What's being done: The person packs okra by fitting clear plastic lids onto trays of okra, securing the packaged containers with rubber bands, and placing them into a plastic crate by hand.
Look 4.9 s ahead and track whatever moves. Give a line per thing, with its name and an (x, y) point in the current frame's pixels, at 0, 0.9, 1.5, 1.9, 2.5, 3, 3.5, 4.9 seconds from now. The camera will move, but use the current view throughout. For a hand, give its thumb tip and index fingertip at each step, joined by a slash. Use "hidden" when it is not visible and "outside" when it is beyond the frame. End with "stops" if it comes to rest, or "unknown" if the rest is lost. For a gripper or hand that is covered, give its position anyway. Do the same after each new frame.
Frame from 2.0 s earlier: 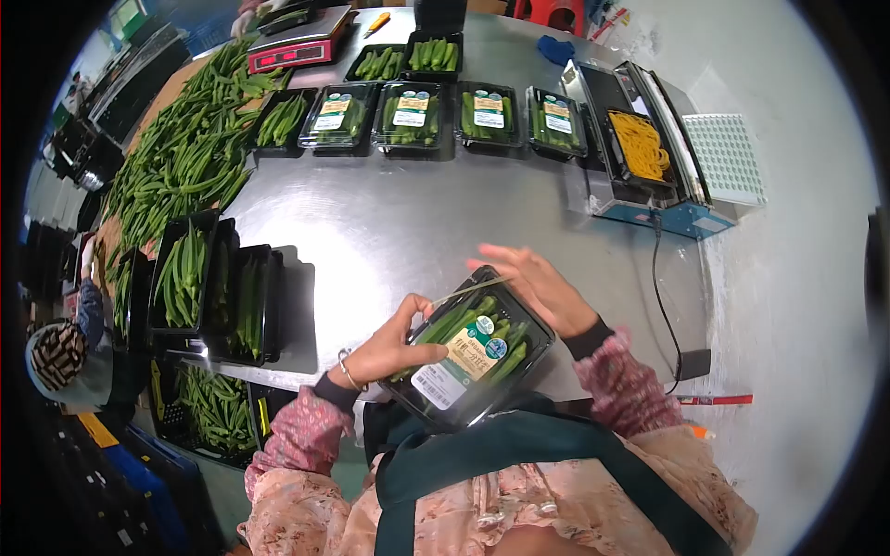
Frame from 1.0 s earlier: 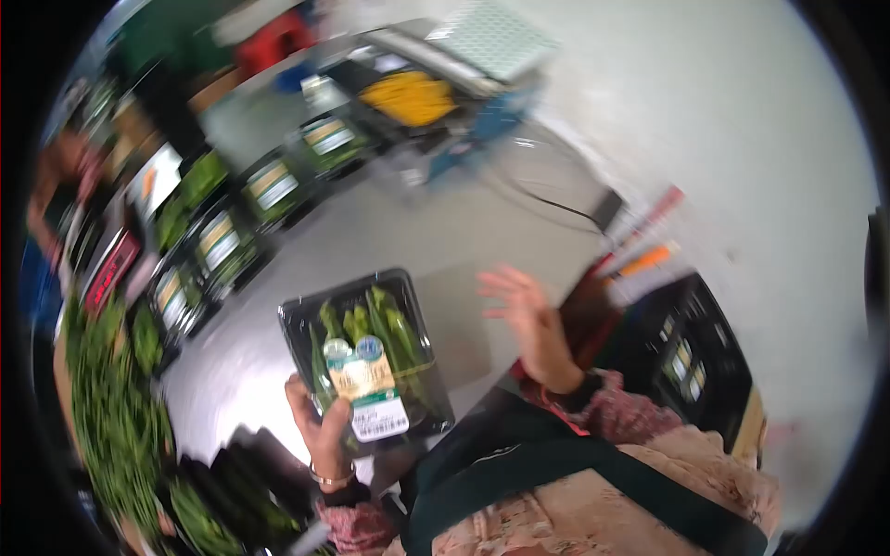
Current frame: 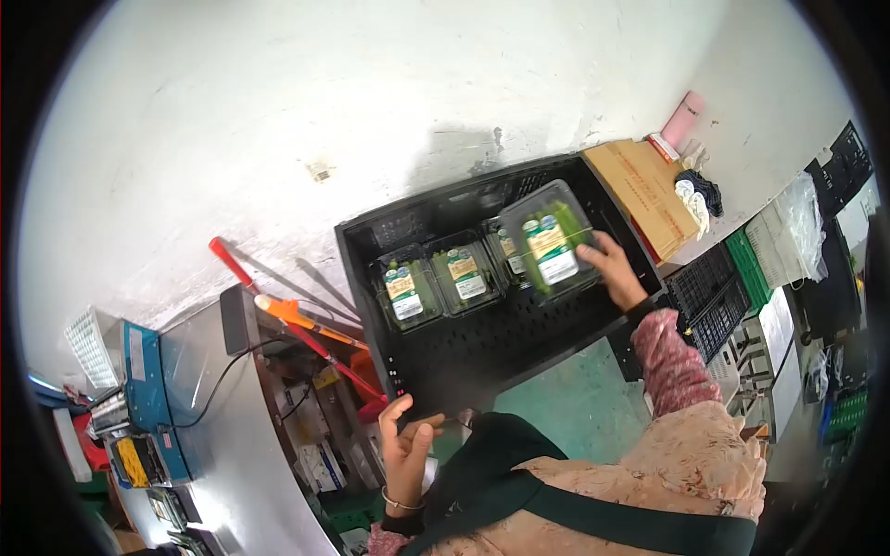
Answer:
open black tray of okra: outside outside outside outside hidden (232, 524) (231, 427) (215, 464)
left hand: (429, 427)/(406, 401) (424, 401)/(424, 391) outside unknown
right hand: (583, 247)/(578, 237) (563, 255)/(565, 243) (290, 349)/(286, 345) outside unknown

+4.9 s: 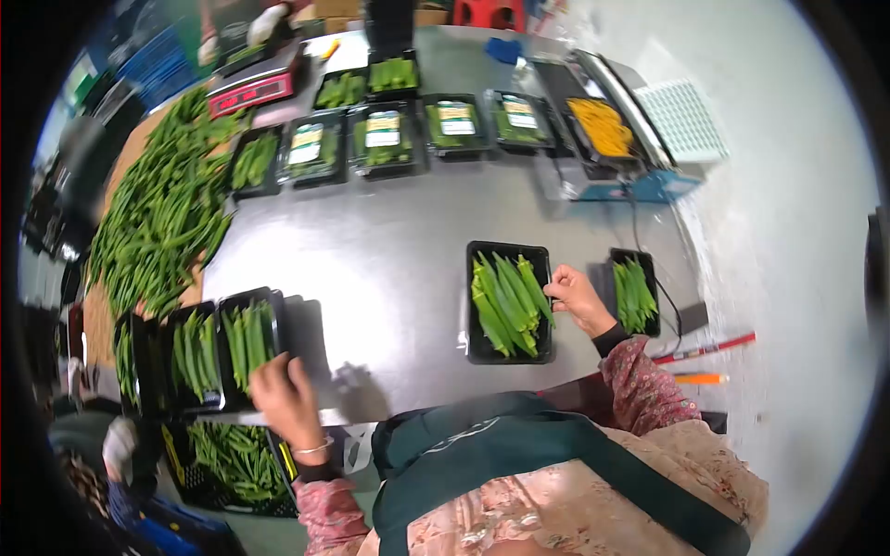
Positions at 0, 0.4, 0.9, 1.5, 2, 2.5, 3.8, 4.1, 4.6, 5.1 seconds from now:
open black tray of okra: (509, 302) (572, 294) (566, 282) stops
open black tray of okra: (252, 343) (253, 342) (259, 348) (364, 321) (480, 317) (464, 320) (450, 326) stops
open black tray of okra: hidden hidden hidden (247, 353) (257, 347) (331, 344) (399, 345) stops
open black tray of okra: (193, 356) (193, 356) (193, 356) (193, 356) (193, 356) (193, 356) (209, 345) (361, 238) (545, 199) (534, 199)
open black tray of okra: hidden hidden hidden hidden hidden hidden hidden (197, 361) (209, 352) (227, 356)
left hand: (297, 365)/(285, 361) (288, 367)/(275, 377) (230, 403)/(241, 417) (330, 391)/(331, 406) (297, 370)/(289, 374) (382, 374)/(375, 375) (207, 396)/(214, 406) (242, 369)/(241, 372) (235, 369)/(228, 372) (270, 352)/(265, 359)
right hand: (545, 288)/(555, 287) (601, 279)/(608, 275) (292, 315)/(299, 300) (399, 286)/(396, 262) (503, 277)/(516, 250) (462, 272)/(453, 255) (232, 330)/(238, 330) (393, 224)/(402, 224) (571, 192)/(575, 197) (332, 266)/(332, 257)

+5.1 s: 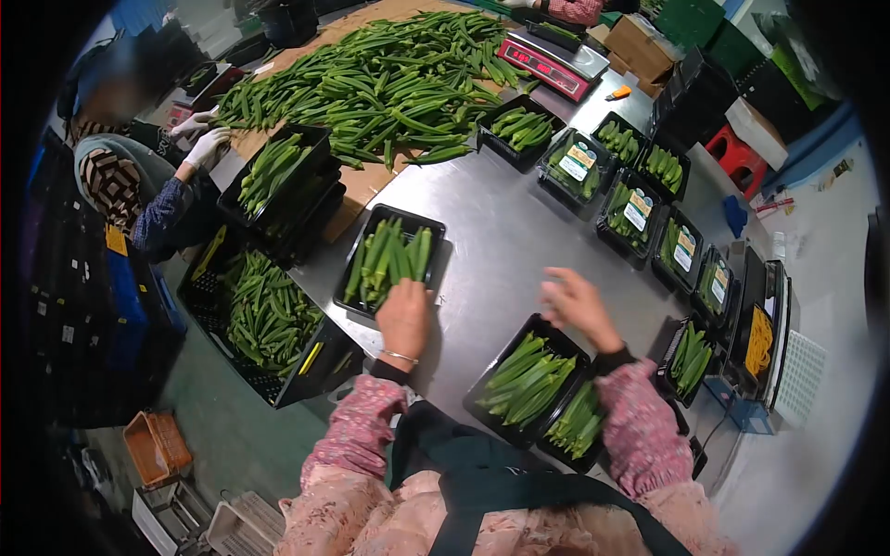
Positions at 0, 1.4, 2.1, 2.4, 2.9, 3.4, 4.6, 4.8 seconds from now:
open black tray of okra: (527, 378) (540, 380) stops
open black tray of okra: (391, 263) (644, 324) (643, 324) (647, 332) stops
open black tray of okra: (275, 172) (275, 172) (275, 172) (292, 176) (294, 185) (436, 294) (599, 261) (586, 278)
open black tray of okra: hidden hidden hidden (285, 218) (286, 236) hidden (472, 333) (474, 332)
open black tray of okra: hidden hidden hidden (289, 237) (297, 254) hidden hidden hidden
left hand: (428, 294)/(419, 296) (502, 388)/(497, 369) (225, 246)/(225, 240) (223, 201)/(243, 206) (265, 237)/(274, 229) (373, 321)/(376, 297) (444, 279)/(419, 279) (429, 323)/(411, 316)
right hand: (552, 287)/(549, 277) (668, 323)/(680, 314) (619, 334)/(624, 314) (392, 203)/(402, 191) (304, 164)/(310, 175) (468, 312)/(457, 298) (639, 289)/(645, 291) (619, 296)/(642, 289)

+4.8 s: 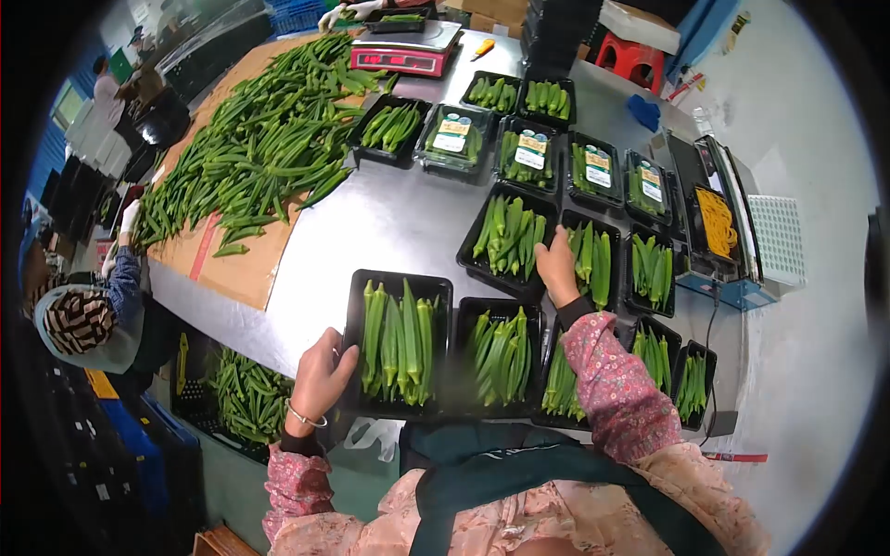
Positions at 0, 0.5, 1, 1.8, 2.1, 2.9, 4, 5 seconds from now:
open black tray of okra: (398, 341) (340, 223) (435, 213) stops
open black tray of okra: hidden (394, 348) (394, 348) (312, 329) (307, 333) (319, 330) (316, 322) (316, 322)
left hand: (353, 350)/(337, 350) (296, 235)/(295, 241) (401, 205)/(393, 204) (273, 322)/(270, 326) (276, 315)/(267, 325) (280, 303)/(272, 295) (628, 176)/(614, 177) (653, 170)/(635, 157)
right hand: (539, 243)/(562, 226) (485, 281)/(490, 261) (475, 283)/(479, 278) (377, 321)/(389, 323) (416, 379)/(422, 374) (540, 314)/(549, 280) (770, 259)/(768, 260) (732, 226)/(731, 230)

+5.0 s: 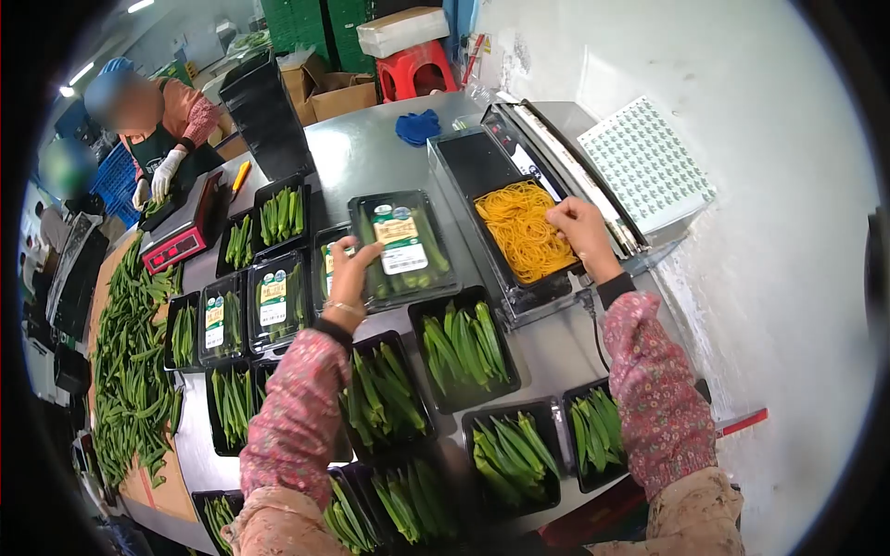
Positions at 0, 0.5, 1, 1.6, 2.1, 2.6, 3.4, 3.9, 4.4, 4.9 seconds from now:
lidded okra package with label: (400, 247) (305, 445) outside outside outside outside outside stops
yellow rubber band: (559, 234) (572, 229) (487, 408) outside outside outside outside hidden hidden hidden
left hand: (377, 247)/(359, 239) (264, 457)/(258, 422) outside/(343, 506) outside outside outside outside outside (199, 357)/(203, 364) (210, 311)/(211, 320)
right hand: (548, 218)/(553, 223) (586, 199)/(585, 205) (336, 484)/(331, 475) outside/(419, 538) outside outside outside/(647, 555) (683, 554)/(681, 554) (652, 552)/(649, 547) (583, 527)/(586, 530)

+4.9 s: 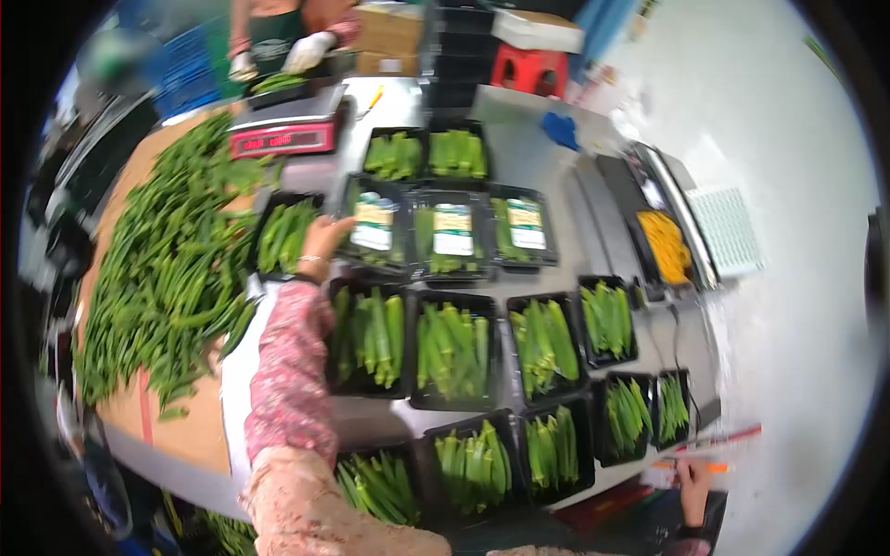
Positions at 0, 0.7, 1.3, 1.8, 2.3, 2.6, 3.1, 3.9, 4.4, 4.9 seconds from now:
lidded okra package with label: (373, 225) (472, 436) (556, 512) (550, 534) (615, 521) (598, 517) (590, 484) (704, 530) outside outside
yellow rubber band: hidden hidden hidden hidden (609, 469) (596, 494) (575, 490) (690, 532) outside hidden
left hand: (348, 219)/(340, 229) (420, 473)/(390, 408) (518, 537)/(488, 473) (522, 552)/(509, 492) (594, 533)/(596, 487) (567, 539)/(555, 518) (549, 518)/(527, 499) (675, 547)/(679, 526) outside/(666, 550) (631, 546)/(629, 542)
right hand: (683, 462)/(678, 468) (674, 253)/(676, 258) (681, 224)/(680, 220) (633, 389)/(616, 367) (628, 448)/(585, 439) (641, 475)/(616, 458) (659, 514)/(678, 481) outside/(683, 540) outside outside

